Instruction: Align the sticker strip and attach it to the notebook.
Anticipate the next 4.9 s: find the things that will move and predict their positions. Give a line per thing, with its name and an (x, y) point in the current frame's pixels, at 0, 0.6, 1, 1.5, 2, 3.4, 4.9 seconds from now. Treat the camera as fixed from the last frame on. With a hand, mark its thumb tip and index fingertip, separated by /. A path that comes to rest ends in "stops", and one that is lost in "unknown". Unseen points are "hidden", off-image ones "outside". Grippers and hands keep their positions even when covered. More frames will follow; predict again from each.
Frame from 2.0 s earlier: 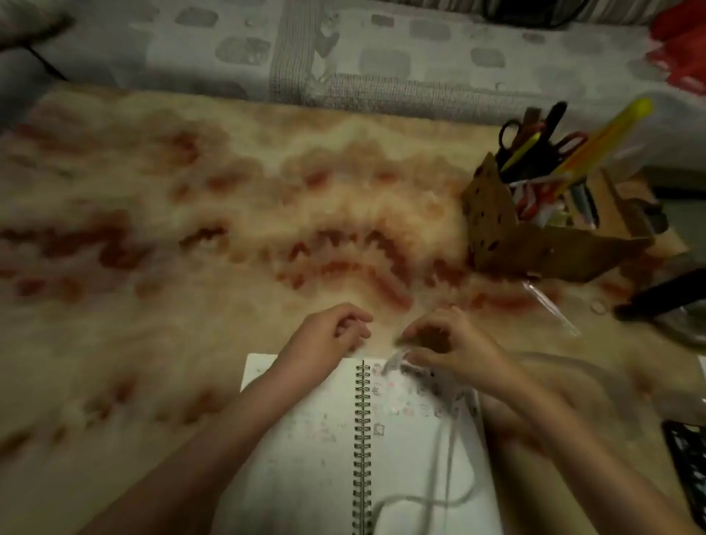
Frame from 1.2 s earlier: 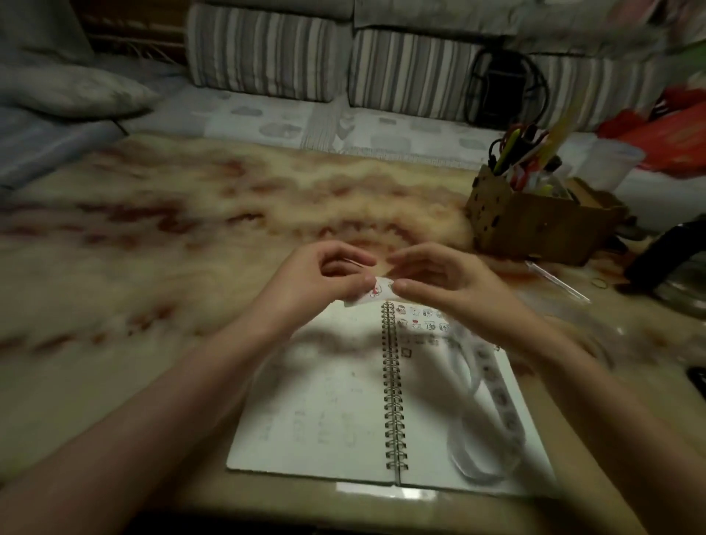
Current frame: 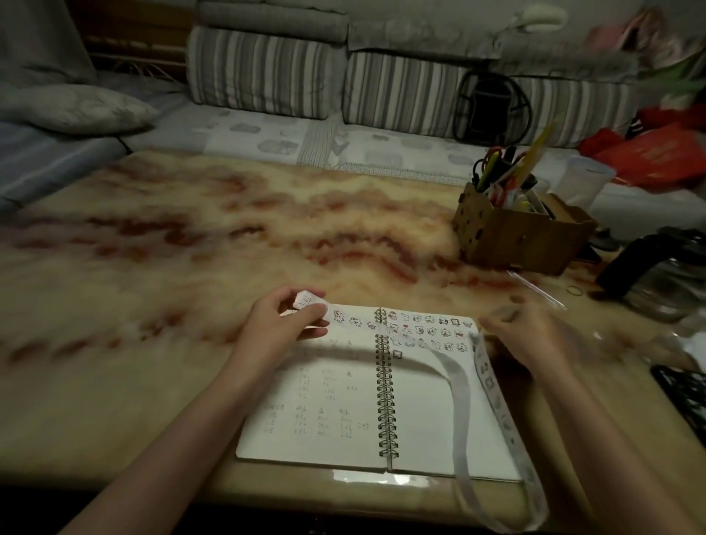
long white sticker strip: (485, 516) (482, 441) (422, 428) (424, 418) (385, 424) (376, 452) (379, 456)
small round cartoon sticker: hidden hidden hidden hidden (357, 272) (369, 309) (376, 322)
left hand: (322, 307)/(324, 294) (268, 292)/(264, 275) (283, 278)/(315, 305) (369, 345)/(374, 322) (351, 286)/(362, 275) (368, 322)/(370, 312) (368, 335)/(374, 324)
right hand: (476, 317)/(494, 311) (416, 276)/(426, 247) (337, 329)/(340, 289) (387, 284)/(357, 299) (357, 330)/(342, 331) (375, 321)/(375, 311) (385, 327)/(377, 335)

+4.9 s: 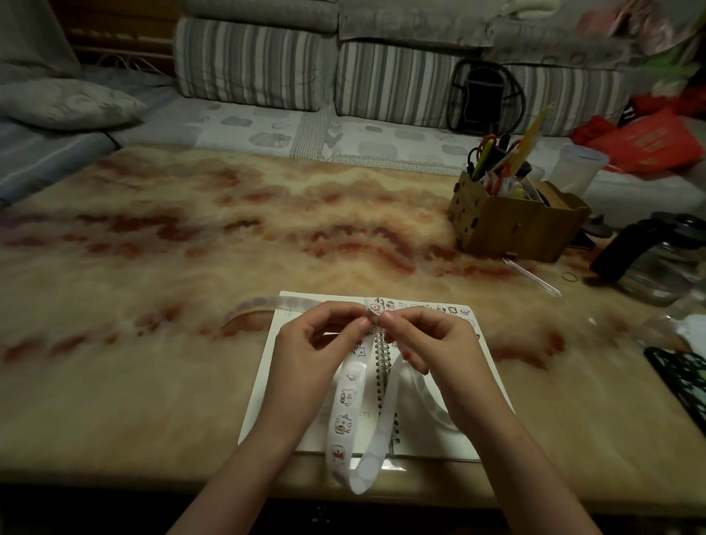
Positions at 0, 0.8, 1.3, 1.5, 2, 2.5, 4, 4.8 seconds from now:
long white sticker strip: (381, 441) (379, 442) (380, 433) (385, 413) (382, 409) (368, 424) (375, 431) (379, 433)
small round cartoon sticker: (375, 310) (378, 318) (400, 329) (450, 308) (432, 326) (390, 338) (410, 343) (410, 344)
left hand: (367, 323)/(373, 312) (369, 332)/(374, 321) (376, 332)/(382, 325) (389, 326)/(394, 325) (376, 319)/(377, 322) (378, 325)/(378, 326) (377, 348)/(379, 348) (378, 348)/(380, 348)
right hand: (384, 314)/(376, 323) (382, 327)/(379, 328) (402, 334)/(402, 337) (451, 318)/(449, 318) (433, 325)/(434, 332) (394, 337)/(393, 346) (412, 342)/(416, 350) (414, 344)/(433, 361)

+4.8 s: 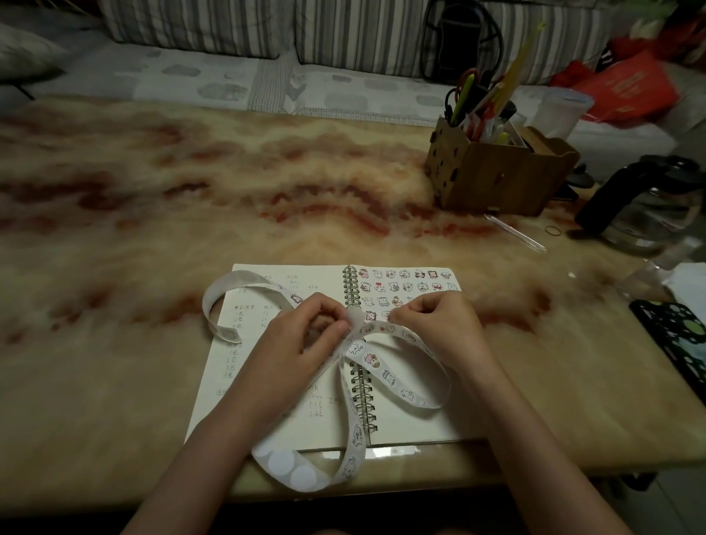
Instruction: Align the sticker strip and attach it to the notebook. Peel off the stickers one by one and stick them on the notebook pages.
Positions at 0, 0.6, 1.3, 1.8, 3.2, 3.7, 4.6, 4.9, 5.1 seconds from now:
long white sticker strip: (353, 421) (353, 421) (356, 421) (362, 421) (353, 465) (253, 387) (125, 375) (141, 386) (131, 392)
small round cartoon sticker: hidden hidden hidden hidden hidden hidden (303, 268) (320, 283) (331, 292)
round cartoon sticker with red heart: hidden hidden hidden hidden hidden hidden (299, 294) (321, 305) (336, 315)
small round cartoon sticker: hidden hidden hidden hidden hidden hidden (295, 319) (328, 330) (343, 340)
left hand: (349, 324)/(351, 324) (349, 325)/(351, 325) (349, 326)/(352, 327) (347, 326)/(351, 325) (315, 293)/(317, 295) (134, 176)/(138, 173) (300, 260)/(302, 254) (316, 274)/(322, 270) (327, 285)/(332, 284)
right hand: (391, 315)/(412, 332) (392, 314)/(407, 328) (388, 313)/(409, 328) (387, 302)/(408, 303) (348, 380)/(364, 351) (286, 313)/(290, 321) (308, 265)/(312, 253) (321, 282)/(324, 270) (334, 291)/(333, 282)

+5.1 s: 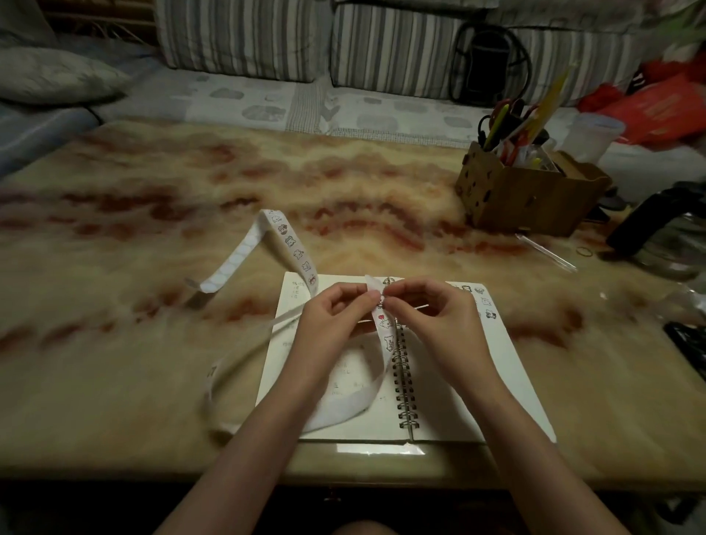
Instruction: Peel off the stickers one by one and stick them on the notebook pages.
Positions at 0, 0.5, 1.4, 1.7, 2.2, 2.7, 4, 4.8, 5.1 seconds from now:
small round cartoon sticker: (379, 300) (388, 316) (437, 306) (443, 322) (438, 325) stops
round cartoon sticker with red heart: (384, 321) (392, 336) (399, 346) (399, 347) (400, 348) (401, 348) (400, 344) (397, 335) (398, 335)
small round cartoon sticker: (389, 343) (397, 357) (406, 368) (404, 368) (407, 369) (408, 368) (405, 366) (402, 359) (400, 359)
left hand: (376, 293)/(379, 293) (384, 311)/(385, 308) (383, 312)/(387, 321) (383, 313)/(387, 320) (385, 314)/(390, 322) (387, 316)/(389, 323) (384, 311)/(387, 316) (394, 320)/(392, 307) (396, 322)/(391, 321)
right hand: (383, 299)/(383, 291) (391, 314)/(393, 312) (437, 308)/(441, 309) (444, 314)/(446, 321) (444, 318)/(442, 324) (443, 319)/(440, 325) (452, 303)/(449, 307) (402, 335)/(403, 327) (401, 334)/(403, 327)

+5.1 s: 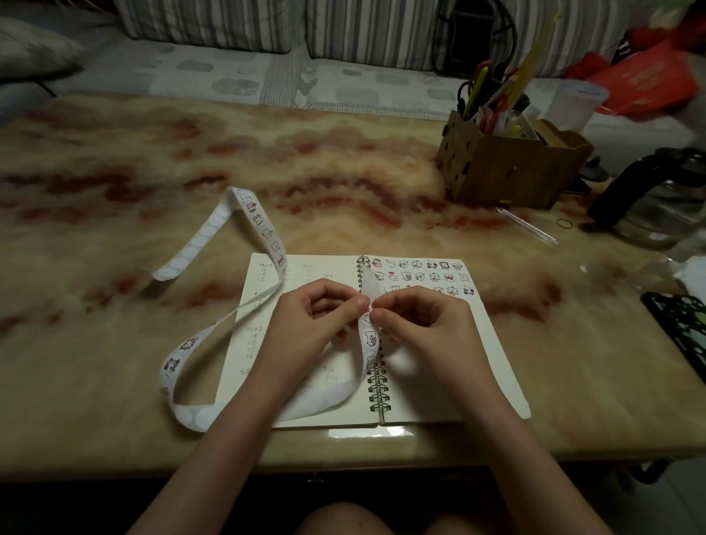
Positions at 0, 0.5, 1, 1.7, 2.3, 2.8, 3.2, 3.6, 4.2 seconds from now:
long white sticker strip: (172, 364) (172, 364) (172, 364) (172, 363) (172, 363) (172, 363) (172, 363) (171, 363) (189, 354)
round cartoon sticker with red heart: (368, 315) (369, 313) (372, 316) (432, 304) stops
small round cartoon sticker: (371, 340) (370, 337) (371, 341) (371, 338) (371, 338) (371, 338) (370, 337) (368, 333) (371, 302)
left hand: (366, 301)/(361, 301) (363, 296)/(368, 308) (364, 297)/(367, 313) (364, 296)/(365, 315) (364, 297)/(366, 315) (364, 298)/(366, 317) (362, 297)/(366, 316) (362, 294)/(364, 311) (349, 266)/(362, 288)
right hand: (371, 314)/(372, 307) (372, 313)/(374, 302) (374, 317)/(379, 316) (437, 298)/(438, 300) (434, 299)/(434, 301) (433, 299)/(432, 301) (436, 297)/(439, 296) (437, 293)/(438, 295) (375, 304)/(381, 295)

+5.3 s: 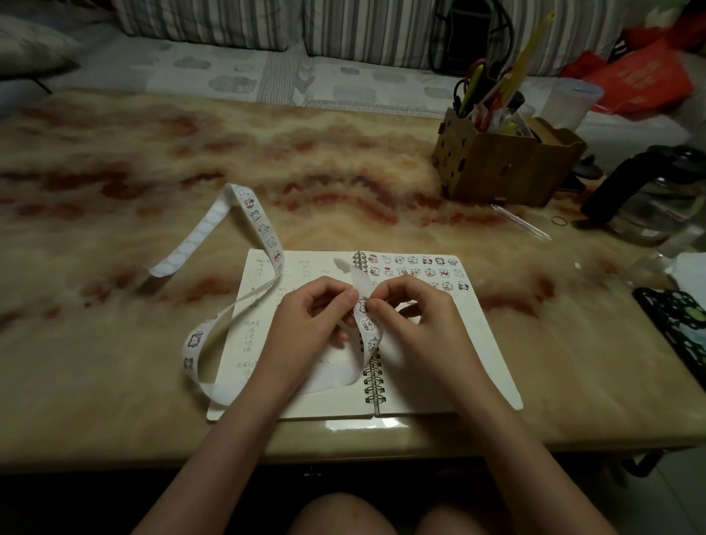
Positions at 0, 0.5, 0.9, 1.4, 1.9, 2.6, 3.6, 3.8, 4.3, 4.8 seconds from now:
small round cartoon sticker: (363, 306) (417, 288) (444, 296) (442, 299) (443, 300) (442, 299) hidden hidden hidden hidden
left hand: (352, 292)/(359, 301) (351, 292)/(358, 302) (353, 293)/(360, 304) (354, 294)/(361, 306) (354, 294)/(360, 305) (354, 295)/(360, 305) (349, 287)/(356, 298) (347, 287)/(354, 295) (359, 295)/(358, 317) (360, 293)/(365, 311)
right hand: (369, 303)/(369, 304) (419, 288)/(422, 287) (452, 290)/(452, 295) (447, 293)/(446, 296) (446, 295)/(445, 298) (441, 297)/(446, 299) (396, 284)/(399, 287) (363, 319)/(368, 308) (369, 315)/(373, 303) (367, 314)/(372, 307)

